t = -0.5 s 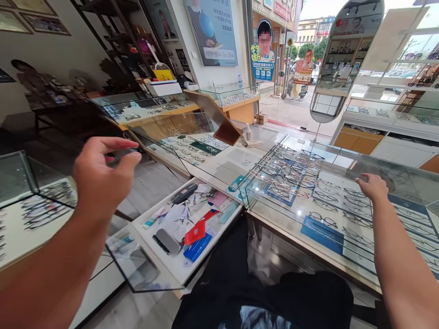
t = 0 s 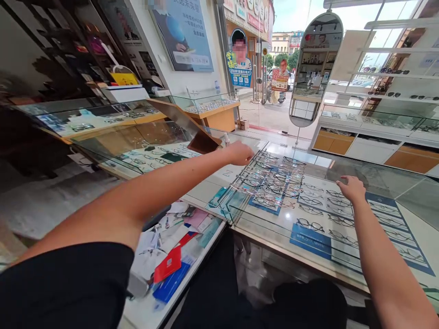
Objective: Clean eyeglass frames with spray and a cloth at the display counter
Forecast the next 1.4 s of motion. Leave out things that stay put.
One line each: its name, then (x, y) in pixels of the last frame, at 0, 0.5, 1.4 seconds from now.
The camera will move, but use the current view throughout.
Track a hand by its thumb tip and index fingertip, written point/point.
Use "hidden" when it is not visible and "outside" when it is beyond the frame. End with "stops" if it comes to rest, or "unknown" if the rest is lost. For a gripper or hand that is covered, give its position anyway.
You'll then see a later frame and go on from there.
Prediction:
left hand: (250, 156)/(246, 156) (261, 159)/(265, 153) (264, 155)/(265, 154)

